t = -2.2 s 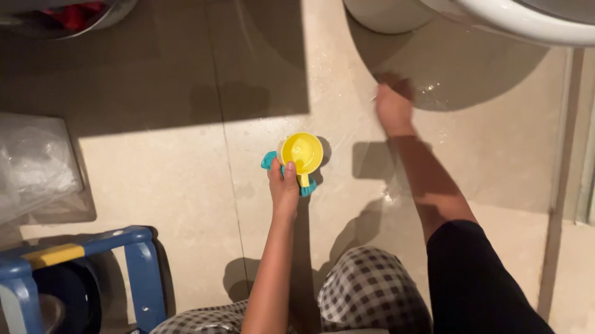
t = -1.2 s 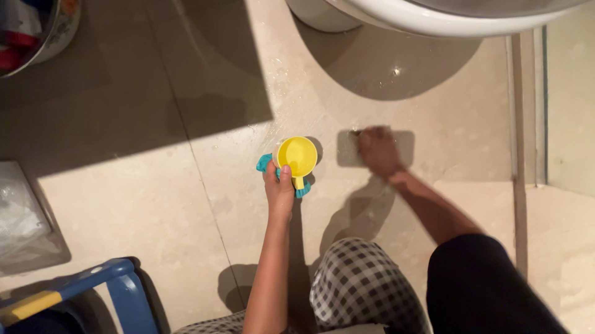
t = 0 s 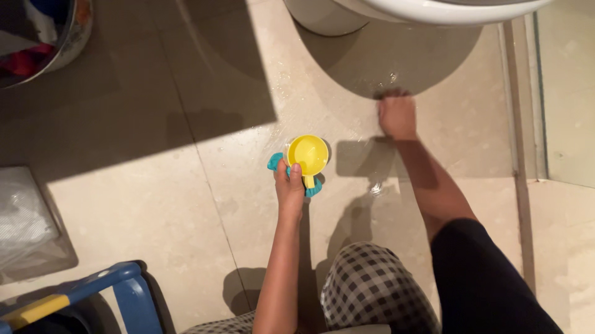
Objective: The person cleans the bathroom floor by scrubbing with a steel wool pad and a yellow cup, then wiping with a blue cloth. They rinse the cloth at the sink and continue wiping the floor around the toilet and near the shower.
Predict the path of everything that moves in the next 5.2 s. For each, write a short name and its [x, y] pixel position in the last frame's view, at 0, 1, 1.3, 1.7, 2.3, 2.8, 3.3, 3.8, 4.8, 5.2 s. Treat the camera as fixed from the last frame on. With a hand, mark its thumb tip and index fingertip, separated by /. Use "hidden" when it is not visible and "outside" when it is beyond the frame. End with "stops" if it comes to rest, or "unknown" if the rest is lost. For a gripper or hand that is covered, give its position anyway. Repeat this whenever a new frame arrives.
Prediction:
yellow plastic cup: [308, 156] [297, 149] [295, 149] [305, 155] [315, 159] [314, 162] [309, 162] [303, 161] stops
steel wool pad: [390, 96] [373, 113] [353, 132] [376, 116] [376, 142] [393, 113] [386, 140] [386, 107] [377, 100] [401, 83]
left hand: [296, 163]/[295, 158] [286, 158]/[283, 152] [284, 159]/[282, 154] [294, 164]/[291, 156] [306, 165]/[303, 157] [304, 171]/[296, 161] [300, 168]/[297, 160] [292, 170]/[286, 161] stops
right hand: [377, 115]/[382, 105] [366, 130]/[358, 119] [360, 143]/[352, 132] [378, 123]/[371, 121] [374, 148]/[375, 134] [391, 120]/[381, 128] [381, 143]/[384, 133] [384, 122]/[383, 107] [370, 116]/[368, 116] [400, 98]/[401, 80]

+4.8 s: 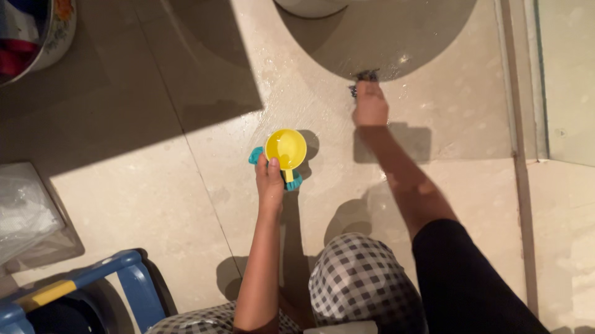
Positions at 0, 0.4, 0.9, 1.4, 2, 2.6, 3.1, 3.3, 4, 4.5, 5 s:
yellow plastic cup: [285, 149] [287, 151] [306, 150] [318, 147] [328, 143] [329, 143] [331, 142] [330, 144] [318, 148] [296, 151] [273, 154]
blue cloth: [258, 156] [258, 156] [278, 150] [289, 144] [298, 140] [298, 140] [301, 138] [300, 139] [288, 145] [268, 153] [247, 160]
steel wool pad: [365, 82] [390, 63] [384, 68] hidden hidden hidden hidden hidden [357, 105] [350, 79] [336, 65]
left hand: [274, 158]/[272, 150] [275, 160]/[271, 151] [296, 155]/[292, 146] [308, 151]/[302, 143] [318, 148]/[311, 138] [318, 148]/[312, 138] [321, 147]/[316, 138] [321, 148]/[314, 138] [309, 153]/[302, 142] [285, 157]/[281, 148] [261, 162]/[264, 154]
right hand: [359, 99]/[357, 99] [389, 78]/[390, 59] [390, 71]/[390, 54] [398, 40]/[411, 27] [408, 27]/[417, 11] [397, 55]/[403, 34] [391, 37]/[397, 25] [399, 46]/[404, 35] [359, 109]/[356, 101] [350, 92]/[347, 91] [338, 88]/[334, 81]

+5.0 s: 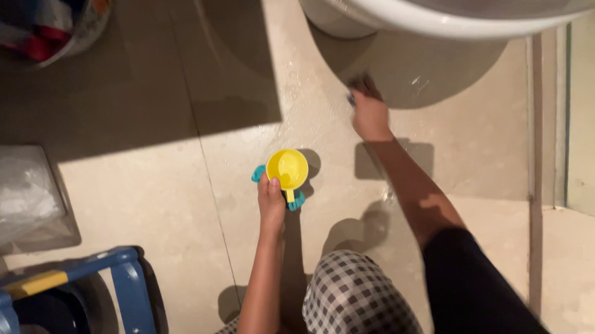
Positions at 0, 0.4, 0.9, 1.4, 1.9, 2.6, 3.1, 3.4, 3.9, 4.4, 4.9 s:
yellow plastic cup: [287, 170] [280, 177] [294, 194] [330, 200] [368, 198] [357, 189] [337, 187] [329, 186] [320, 189] [327, 195] [316, 196]
blue cloth: [260, 173] [252, 181] [265, 196] [298, 197] [338, 189] [327, 183] [307, 184] [299, 184] [290, 190] [296, 195] [284, 197]
steel wool pad: [360, 89] [374, 99] [408, 131] [389, 171] [446, 164] [404, 180] [428, 175] [421, 178] [394, 198] [414, 177] [373, 183]
left hand: [274, 177]/[278, 169] [267, 186]/[268, 175] [282, 202]/[279, 190] [317, 205]/[315, 194] [356, 204]/[351, 190] [343, 194]/[342, 186] [325, 193]/[323, 181] [316, 192]/[315, 182] [307, 195]/[310, 186] [313, 204]/[316, 193] [302, 203]/[305, 192]
right hand: [360, 112]/[355, 104] [371, 116]/[365, 106] [402, 148]/[402, 131] [388, 181]/[386, 167] [440, 179]/[440, 165] [398, 195]/[397, 180] [423, 187]/[424, 174] [415, 186]/[416, 176] [393, 207]/[391, 198] [410, 188]/[409, 177] [378, 191]/[375, 174]

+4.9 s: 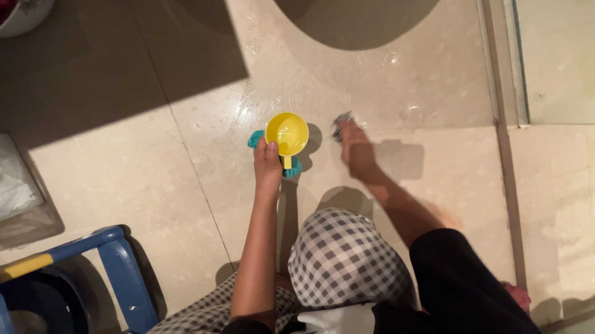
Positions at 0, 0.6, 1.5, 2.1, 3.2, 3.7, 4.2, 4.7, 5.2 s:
yellow plastic cup: [287, 135] [266, 143] [229, 156] [219, 164] [182, 176] [177, 189] [172, 194] [189, 184] [197, 184]
blue cloth: [257, 139] [238, 153] [204, 167] [197, 177] [166, 195] [160, 208] [157, 214] [172, 202] [176, 202]
steel wool pad: [344, 125] [337, 101] [294, 109] [279, 74] [236, 98] [208, 102] [246, 126] [260, 174] [278, 163]
left hand: [273, 140]/[277, 135] [251, 154]/[256, 145] [213, 164]/[225, 155] [205, 176]/[216, 165] [169, 190]/[178, 177] [164, 203]/[172, 192] [157, 208]/[169, 195] [175, 198]/[187, 182] [182, 197]/[197, 186]
right hand: [350, 132]/[345, 116] [339, 117]/[335, 98] [301, 113]/[292, 101] [281, 80]/[275, 71] [238, 109]/[233, 104] [213, 106]/[212, 103] [250, 130]/[243, 125] [267, 187]/[255, 180] [275, 164]/[281, 171]

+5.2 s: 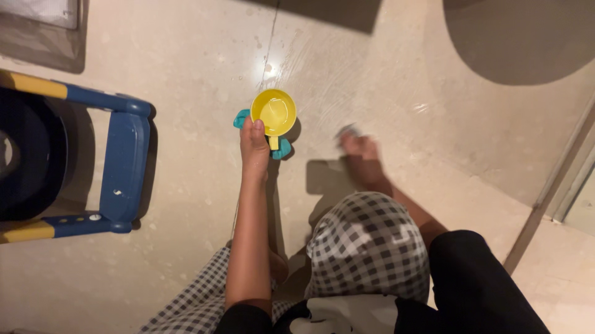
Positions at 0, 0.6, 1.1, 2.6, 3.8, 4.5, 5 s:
yellow plastic cup: [273, 112] [294, 114] [296, 114] [303, 116] [314, 116] [315, 120] [333, 120]
blue cloth: [243, 119] [262, 116] [263, 114] [269, 113] [278, 111] [279, 116] [296, 113]
steel wool pad: [348, 136] [356, 131] [384, 115] [361, 132] [356, 124] [350, 138] [392, 101]
left hand: [258, 118]/[267, 114] [279, 118]/[286, 113] [281, 118]/[286, 112] [289, 121]/[291, 114] [301, 120]/[294, 108] [306, 123]/[299, 115] [325, 125]/[313, 113]
right hand: [347, 137]/[344, 145] [358, 122]/[361, 132] [374, 113]/[373, 129] [358, 132]/[362, 132] [351, 127]/[353, 124] [354, 139]/[349, 130] [379, 119]/[377, 116]

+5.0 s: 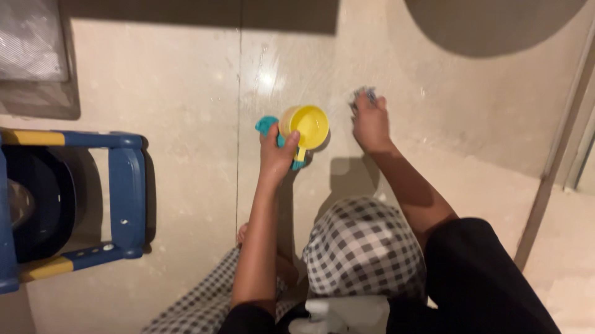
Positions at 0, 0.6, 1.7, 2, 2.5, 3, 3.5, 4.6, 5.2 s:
yellow plastic cup: [305, 127] [319, 118] [286, 114] [300, 112] [317, 109] [345, 103] [358, 98] [364, 97] [334, 94]
blue cloth: [269, 127] [279, 115] [251, 123] [264, 119] [280, 110] [308, 100] [320, 92] [327, 90] [299, 92]
steel wool pad: [364, 98] [370, 138] [380, 94] [332, 92] [353, 93] [420, 78] [436, 69] [429, 59] [390, 62]
left hand: [296, 133]/[286, 124] [327, 128]/[299, 110] [276, 122]/[272, 121] [292, 120]/[285, 117] [311, 116]/[299, 107] [338, 107]/[326, 97] [351, 104]/[337, 92] [358, 102]/[344, 91] [327, 99]/[317, 90]
right hand: [355, 117]/[353, 115] [371, 134]/[368, 125] [368, 107]/[371, 91] [332, 99]/[329, 92] [351, 92]/[349, 96] [416, 87]/[418, 72] [434, 64]/[429, 74] [425, 62]/[420, 60] [389, 68]/[387, 61]

